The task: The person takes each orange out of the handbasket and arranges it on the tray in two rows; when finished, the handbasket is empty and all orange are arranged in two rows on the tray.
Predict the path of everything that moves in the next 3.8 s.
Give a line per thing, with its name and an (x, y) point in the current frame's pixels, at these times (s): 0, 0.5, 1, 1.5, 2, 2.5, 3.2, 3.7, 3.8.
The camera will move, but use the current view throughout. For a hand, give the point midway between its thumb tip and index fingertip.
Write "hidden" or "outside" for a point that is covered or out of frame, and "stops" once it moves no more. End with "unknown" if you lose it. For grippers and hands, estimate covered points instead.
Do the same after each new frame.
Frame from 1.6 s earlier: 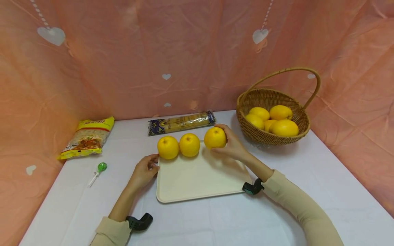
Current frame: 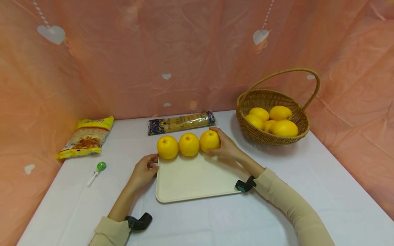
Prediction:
right hand: (206, 139) (209, 138) (219, 128) (233, 120) (246, 110) (256, 101) (264, 89) (265, 85) (266, 85)

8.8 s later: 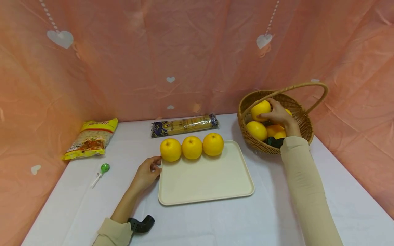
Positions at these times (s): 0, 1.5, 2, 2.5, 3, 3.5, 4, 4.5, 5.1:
yellow orange: (261, 110) (265, 109) (268, 115) (257, 125) (238, 139) (235, 143) stops
right hand: (259, 108) (262, 105) (265, 110) (254, 122) (235, 138) (231, 142) stops

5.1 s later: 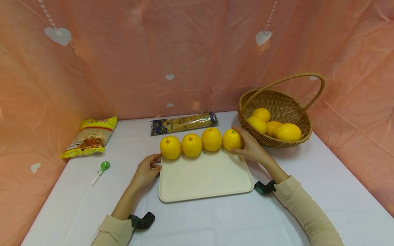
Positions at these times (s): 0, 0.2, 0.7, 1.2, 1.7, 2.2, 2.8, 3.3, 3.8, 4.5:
right hand: (229, 139) (230, 139) (229, 139) (230, 137) (240, 130) (253, 122) (262, 114) (267, 104) (268, 98) (270, 93)

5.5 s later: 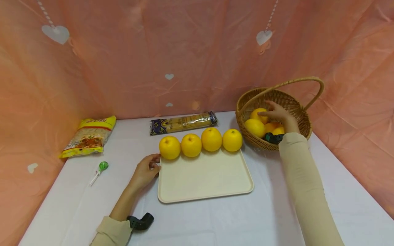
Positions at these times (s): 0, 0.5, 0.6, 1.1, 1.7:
yellow orange: (259, 115) (258, 116) (258, 116) (262, 111) (267, 102)
right hand: (259, 107) (253, 112) (253, 112) (259, 105) (270, 93)

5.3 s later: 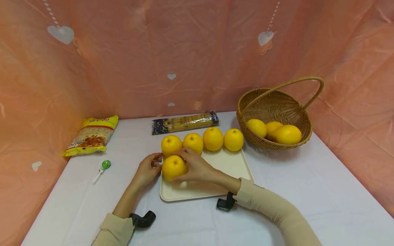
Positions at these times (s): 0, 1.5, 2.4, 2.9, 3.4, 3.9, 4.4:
right hand: (171, 168) (190, 147) (226, 127) (246, 121) (258, 115) (260, 112) (257, 112)

